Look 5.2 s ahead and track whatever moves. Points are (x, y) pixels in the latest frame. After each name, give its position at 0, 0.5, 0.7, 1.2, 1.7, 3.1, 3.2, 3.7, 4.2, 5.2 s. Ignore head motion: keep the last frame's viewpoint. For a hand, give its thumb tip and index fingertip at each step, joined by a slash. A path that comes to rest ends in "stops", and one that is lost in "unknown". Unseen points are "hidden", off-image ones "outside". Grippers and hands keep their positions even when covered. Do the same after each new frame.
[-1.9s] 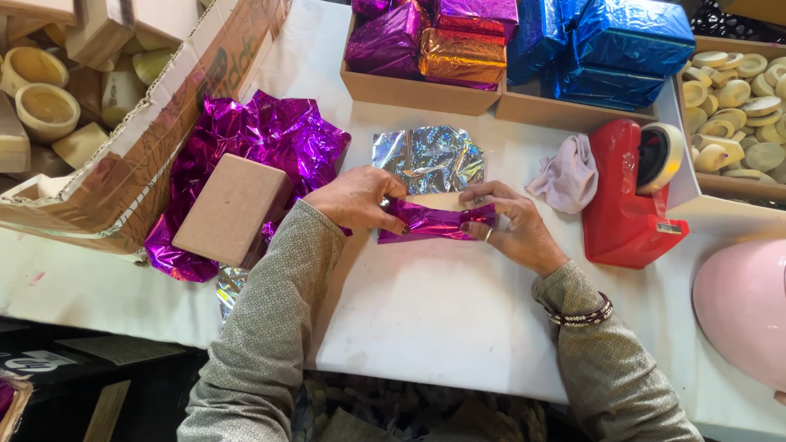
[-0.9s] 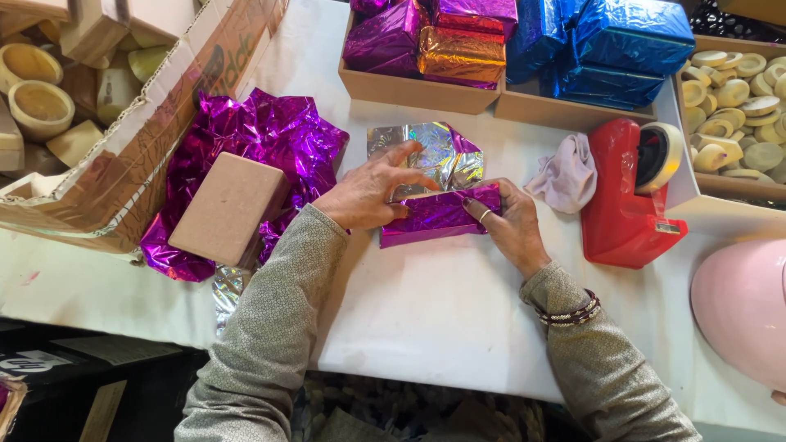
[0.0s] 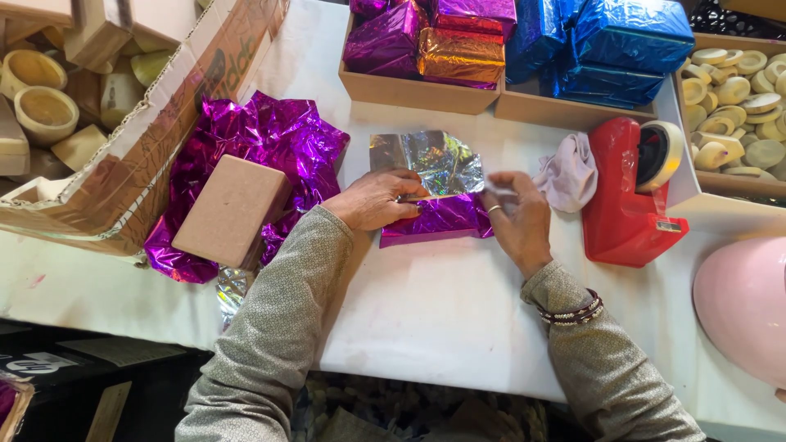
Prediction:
small wooden block in purple foil wrapper: (435, 206) (429, 207) (430, 208) (428, 207) (433, 208) (441, 210) (442, 212) (462, 213) (455, 205) (452, 197)
left hand: (416, 214)/(425, 197) (413, 205)/(418, 200) (414, 200)/(419, 200) (433, 216)/(438, 198) (410, 170)/(400, 146) (422, 187)/(430, 179) (422, 195)/(434, 181) (431, 250)/(451, 180) (429, 227)/(437, 191) (426, 214)/(424, 191)
right hand: (484, 194)/(489, 183) (464, 210)/(454, 192) (471, 204)/(461, 191) (458, 214)/(454, 194) (484, 190)/(479, 180) (480, 197)/(512, 149) (483, 197)/(495, 163) (505, 186)/(508, 178) (507, 190)/(504, 179) (477, 213)/(487, 169)

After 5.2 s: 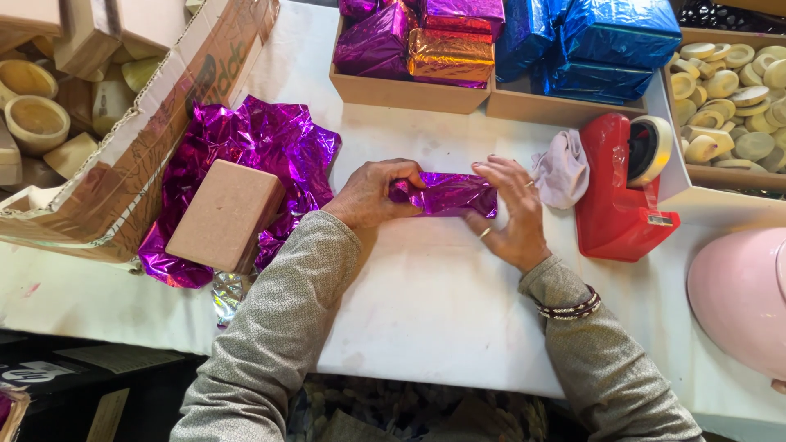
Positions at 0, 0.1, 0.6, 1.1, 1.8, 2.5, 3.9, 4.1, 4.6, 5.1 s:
small wooden block in purple foil wrapper: (445, 195) (442, 196) (438, 192) (437, 195) (442, 192) (452, 188) (450, 184) (452, 189) (470, 186) (460, 181)
left hand: (419, 212)/(417, 190) (421, 212)/(418, 188) (420, 205)/(418, 182) (419, 191)/(417, 181) (426, 189)/(416, 127) (431, 203)/(428, 185) (397, 152)/(393, 137) (451, 205)/(450, 144) (443, 201)/(453, 181) (441, 195)/(449, 177)
right hand: (470, 210)/(478, 166) (450, 220)/(463, 171) (459, 219)/(456, 181) (455, 216)/(460, 177) (463, 210)/(469, 173) (485, 196)/(484, 188) (473, 204)/(480, 170) (471, 204)/(480, 169) (497, 195)/(505, 159) (488, 193)/(492, 167)

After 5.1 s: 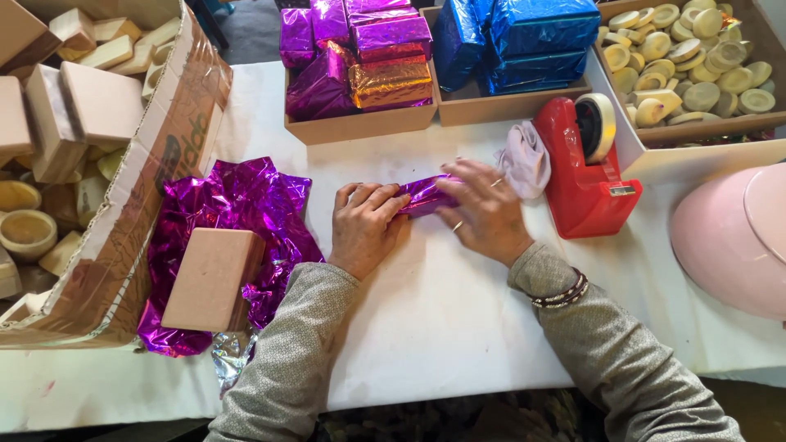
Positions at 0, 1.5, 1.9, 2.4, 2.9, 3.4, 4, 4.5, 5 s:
piece of clear tape: hidden hidden hidden hidden (604, 171) (610, 161) (618, 165) (624, 191) (619, 197)
right hand: (445, 203)/(440, 179) (450, 203)/(446, 199) (501, 172)/(500, 168) (646, 178)/(650, 177) (618, 174)/(611, 180) (622, 167)/(614, 169) (630, 173)/(624, 171) (631, 197)/(638, 195) (636, 194)/(620, 205)

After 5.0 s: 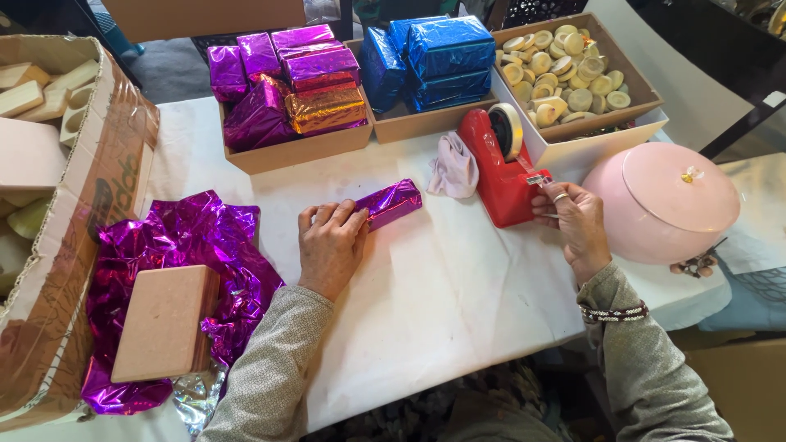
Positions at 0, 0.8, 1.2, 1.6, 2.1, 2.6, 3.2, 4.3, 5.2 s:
piece of clear tape: (539, 187) (545, 189) (462, 219) (380, 206) (382, 212) hidden hidden hidden hidden
left hand: (367, 222)/(363, 211) (367, 220)/(366, 211) (367, 221)/(366, 210) (366, 223)/(368, 211) (365, 223)/(367, 211) (376, 230)/(364, 194) (372, 222)/(354, 193) (378, 225)/(355, 184) (354, 211)/(347, 187)
right hand: (552, 182)/(542, 193) (545, 189)/(542, 196) (468, 212)/(462, 221) (384, 202)/(386, 211) (385, 210)/(398, 224) (396, 252)/(405, 258) (395, 239)/(398, 242) (390, 233)/(392, 195) (391, 229)/(395, 193)

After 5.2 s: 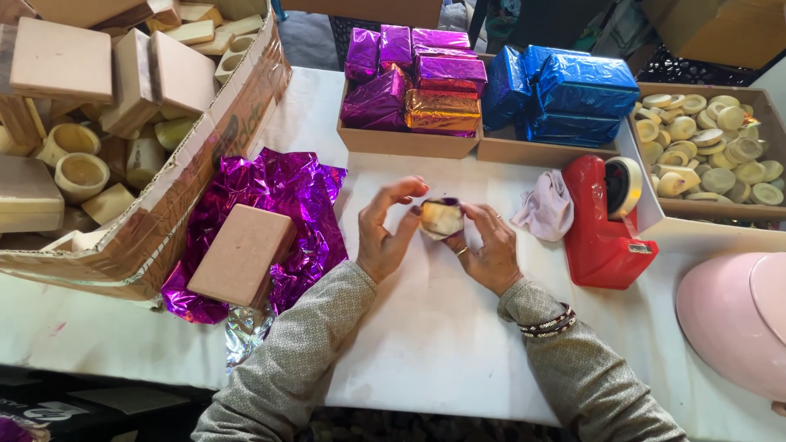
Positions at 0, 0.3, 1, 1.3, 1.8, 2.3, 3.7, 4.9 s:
left hand: (416, 209)/(417, 185) (433, 229)/(420, 190) (443, 230)/(440, 205) (446, 233)/(442, 210) (444, 230)/(437, 216) (444, 225)/(424, 190) (444, 237)/(447, 211) (443, 227)/(435, 206)
right hand: (446, 238)/(461, 205) (450, 235)/(468, 207) (452, 232)/(472, 207) (450, 232)/(467, 208) (457, 235)/(464, 214) (458, 224)/(465, 208) (450, 234)/(459, 215) (455, 224)/(451, 204)

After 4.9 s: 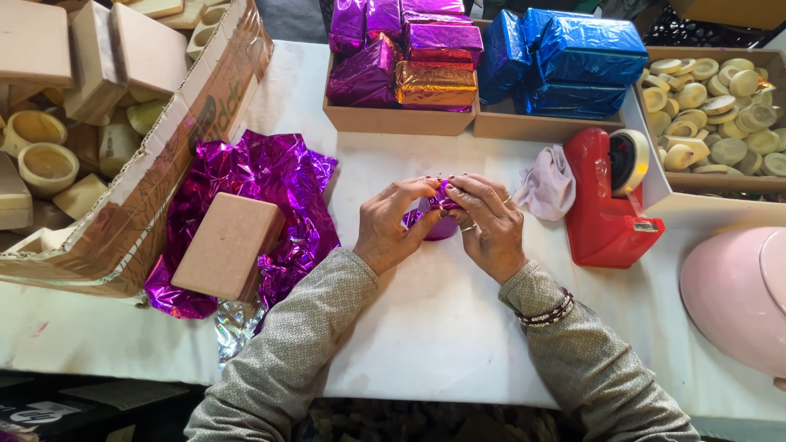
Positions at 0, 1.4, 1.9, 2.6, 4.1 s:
left hand: (439, 211)/(431, 189) (439, 222)/(441, 212) (444, 217)/(435, 180) (440, 213)/(440, 173) (403, 171)/(417, 173)
right hand: (452, 207)/(448, 187) (460, 205)/(455, 184) (455, 210)/(452, 186) (452, 214)/(460, 186) (449, 219)/(463, 170)

